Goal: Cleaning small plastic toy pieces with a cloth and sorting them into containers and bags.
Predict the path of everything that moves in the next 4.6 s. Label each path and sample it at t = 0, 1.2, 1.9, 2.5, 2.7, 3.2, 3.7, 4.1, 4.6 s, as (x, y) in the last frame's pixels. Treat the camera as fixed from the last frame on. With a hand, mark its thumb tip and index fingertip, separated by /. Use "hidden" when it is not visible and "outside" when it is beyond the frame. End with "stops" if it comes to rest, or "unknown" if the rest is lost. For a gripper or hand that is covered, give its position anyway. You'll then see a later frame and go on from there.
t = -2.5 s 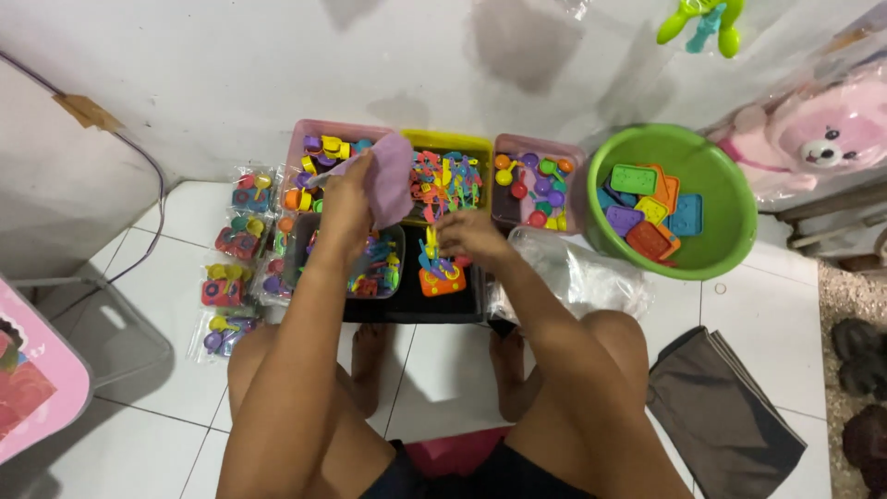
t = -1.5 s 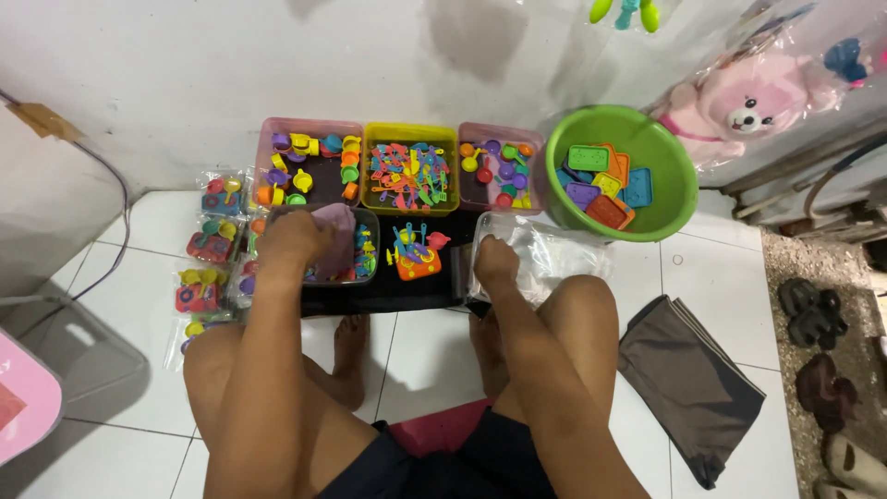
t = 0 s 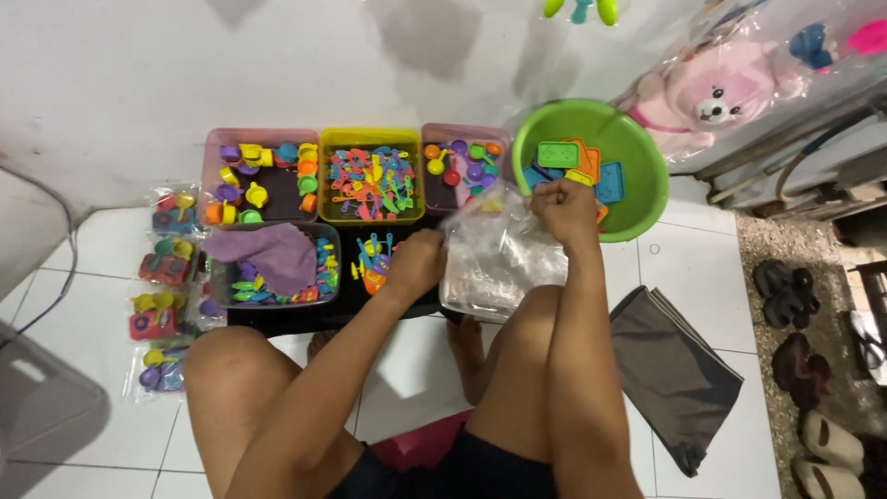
clear plastic bag: (496, 229) (490, 239) (382, 185) (362, 168) (372, 184) (322, 150) (318, 158) (301, 145) (281, 134)
orange toy stove: (374, 276) (374, 276) (374, 276) (374, 276) (374, 276) (374, 276) (372, 284) (371, 284) (388, 264)
left hand: (443, 249)/(443, 242) (430, 252)/(430, 251) (346, 174)/(346, 164) (310, 160)/(275, 125) (391, 210)/(362, 147) (329, 141)/(326, 145) (327, 146)/(329, 150) (315, 136)/(323, 147) (310, 134)/(310, 133)
right hand: (537, 205)/(537, 194) (523, 211)/(519, 211) (477, 158)/(452, 166) (446, 152)/(445, 139) (405, 190)/(399, 167) (393, 265)/(386, 262) (383, 288)/(368, 266) (384, 296)/(367, 260) (383, 266)/(373, 245)

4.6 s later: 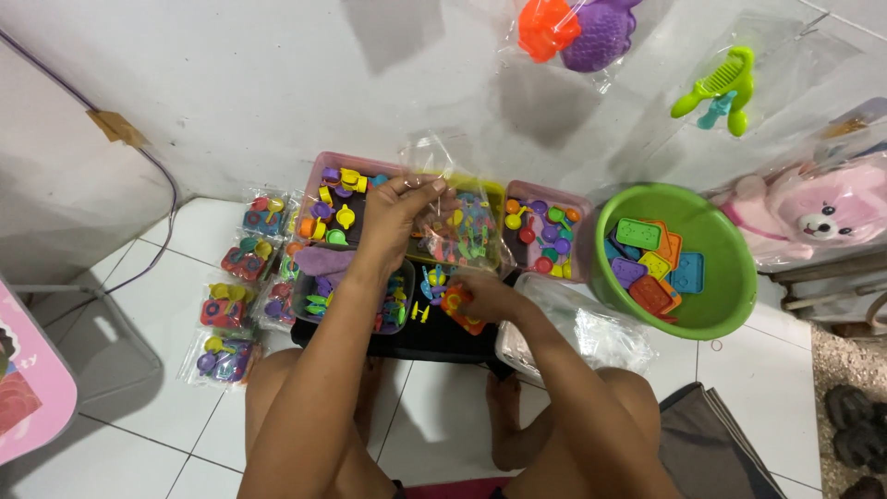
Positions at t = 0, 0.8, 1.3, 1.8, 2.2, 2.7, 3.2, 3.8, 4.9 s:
clear plastic bag: (446, 197) (456, 226) (485, 259) (486, 260) (502, 251) (501, 256) (498, 262) stops
orange toy stove: (463, 308) (508, 236) (506, 252) (541, 206) (540, 206) (527, 226) (525, 234) (525, 237) (513, 248)
left hand: (441, 185)/(438, 183) (483, 235)/(495, 210) (488, 235)/(482, 228) (486, 245)/(484, 233) (487, 254)/(491, 241) (491, 254)/(490, 243) (490, 257)/(492, 246) (492, 245)/(494, 249) (496, 242)/(493, 236)
right hand: (458, 309)/(450, 285) (483, 232)/(496, 220) (502, 246)/(508, 236) (550, 208)/(551, 188) (548, 204)/(570, 172) (534, 217)/(535, 183) (539, 211)/(529, 192) (524, 221)/(522, 192) (507, 232)/(507, 218)

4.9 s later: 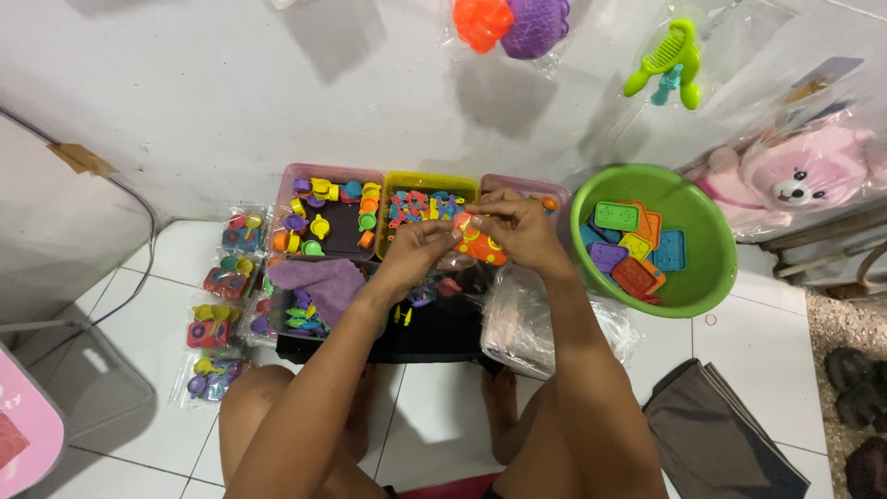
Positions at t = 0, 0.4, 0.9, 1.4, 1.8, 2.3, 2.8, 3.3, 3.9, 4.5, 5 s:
clear plastic bag: (468, 261) (456, 242) (460, 249) (457, 249) (458, 244) (454, 242) (450, 232) (445, 228) (448, 265) (450, 237) (450, 225)
orange toy stove: (480, 240) (464, 215) (464, 233) (460, 229) (462, 230) (456, 229) (453, 222) (451, 226) stops
left hand: (462, 235)/(461, 229) (438, 210)/(442, 185) (440, 211)/(440, 209) (441, 214)/(441, 202) (434, 209)/(439, 210) (438, 206)/(439, 195) (432, 206)/(433, 205) (434, 206)/(436, 206) (440, 208)/(438, 203) (435, 206)/(438, 200) (446, 214)/(441, 206)
right hand: (471, 224)/(470, 210) (481, 222)/(485, 192) (484, 210)/(487, 210) (472, 222)/(474, 200) (478, 217)/(481, 209) (472, 223)/(474, 211) (477, 225)/(478, 212) (468, 236)/(470, 212) (468, 218)/(475, 203) (474, 217)/(483, 197) (468, 221)/(471, 206)

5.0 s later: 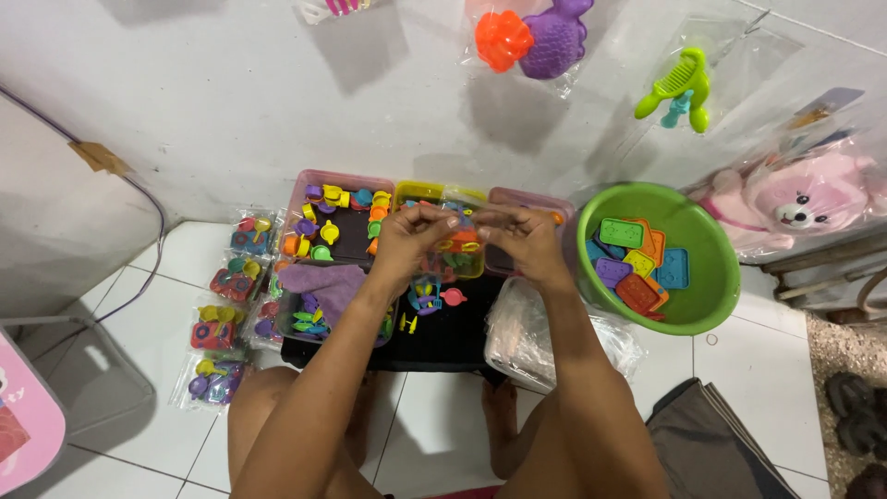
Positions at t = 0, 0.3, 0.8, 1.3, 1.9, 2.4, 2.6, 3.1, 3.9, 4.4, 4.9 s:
clear plastic bag: (462, 234) (473, 233) (475, 239) (479, 237) (461, 221) (435, 193) (435, 188) (440, 192) (426, 189) (458, 201) (464, 224)
orange toy stove: (462, 241) (478, 246) (483, 265) (479, 267) (450, 253) (421, 238) (420, 238) (418, 238) (414, 239) (436, 246) (456, 252)
pair of small yellow toy utensils: (407, 324) (407, 324) (407, 324) (407, 324) (407, 324) (407, 324) (396, 328) (414, 331) (411, 305) (453, 220) (468, 242)
left hand: (458, 224)/(453, 216) (471, 234)/(462, 205) (475, 255)/(472, 224) (460, 259)/(463, 242) (449, 215)/(453, 208) (410, 198)/(413, 191) (412, 198)/(415, 192) (411, 201)/(415, 197) (409, 196)/(410, 189) (440, 220)/(446, 202) (457, 225)/(437, 178)
right hand: (480, 231)/(483, 217) (480, 227)/(486, 215) (491, 220)/(495, 212) (501, 219)/(508, 213) (539, 192)/(526, 197) (413, 337)/(407, 330) (410, 346)/(397, 339) (419, 314)/(422, 306) (421, 311)/(419, 299) (455, 226)/(464, 218) (477, 235)/(482, 242)

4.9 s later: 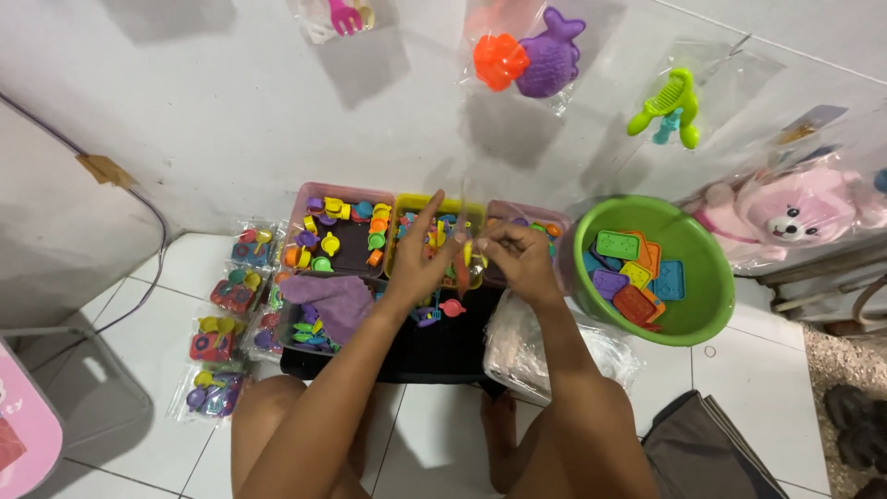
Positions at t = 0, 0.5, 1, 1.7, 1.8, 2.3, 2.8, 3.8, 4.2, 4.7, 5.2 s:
clear plastic bag: (467, 236) (450, 255) (457, 269) (469, 262) (467, 260) (461, 253) (482, 241) (454, 205) (452, 204) (453, 213) (466, 231)
orange toy stove: (460, 263) (438, 290) (435, 311) (443, 304) (445, 298) (456, 291) (469, 295) (464, 279) (463, 273) stops
pair of small yellow toy utensils: (473, 254) (487, 221) (507, 217) (488, 243) (487, 249) (476, 245) (494, 236) (469, 243) (463, 237) (460, 229) (471, 237)
left hand: (461, 237)/(441, 191) (448, 224)/(449, 217) (464, 240)/(462, 233) (471, 246)/(468, 241) (468, 244)/(468, 237) (459, 243)/(456, 223) (468, 293)/(475, 277) (459, 266)/(463, 249) (458, 259)/(459, 248) (455, 247)/(457, 245) (455, 234)/(462, 232)
right hand: (480, 246)/(485, 253) (503, 220)/(500, 220) (517, 221)/(527, 208) (503, 220)/(501, 209) (506, 216)/(524, 184) (483, 235)/(486, 225) (502, 223)/(503, 217) (479, 256)/(479, 237) (472, 248)/(476, 231) (475, 235)/(478, 223) (483, 235)/(489, 227)

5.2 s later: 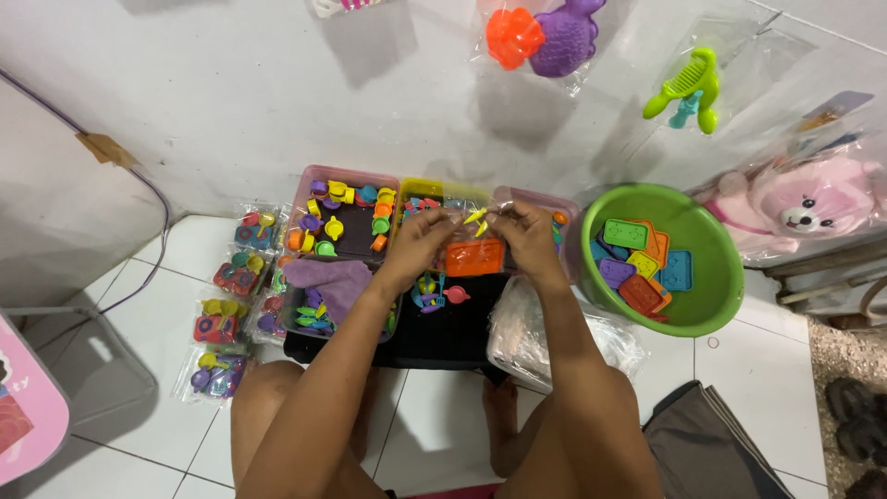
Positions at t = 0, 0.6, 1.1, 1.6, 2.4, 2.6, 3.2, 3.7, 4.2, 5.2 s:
clear plastic bag: (471, 215) (485, 192) (477, 186) (482, 197) (496, 207) (496, 207) (493, 193) (472, 191) (477, 194) (489, 196)
pair of small yellow toy utensils: (477, 220) (477, 224) (475, 223) (481, 229) (489, 228) (485, 230) (486, 236) (473, 220) (478, 230) (479, 253)
left hand: (460, 218)/(467, 216) (461, 217)/(465, 222) (468, 242)/(466, 219) (458, 224)/(464, 220) (463, 246)/(474, 231) (461, 246)/(471, 235) (461, 243)/(472, 227) (456, 233)/(463, 218) (464, 237)/(469, 226) (461, 239)/(470, 228)

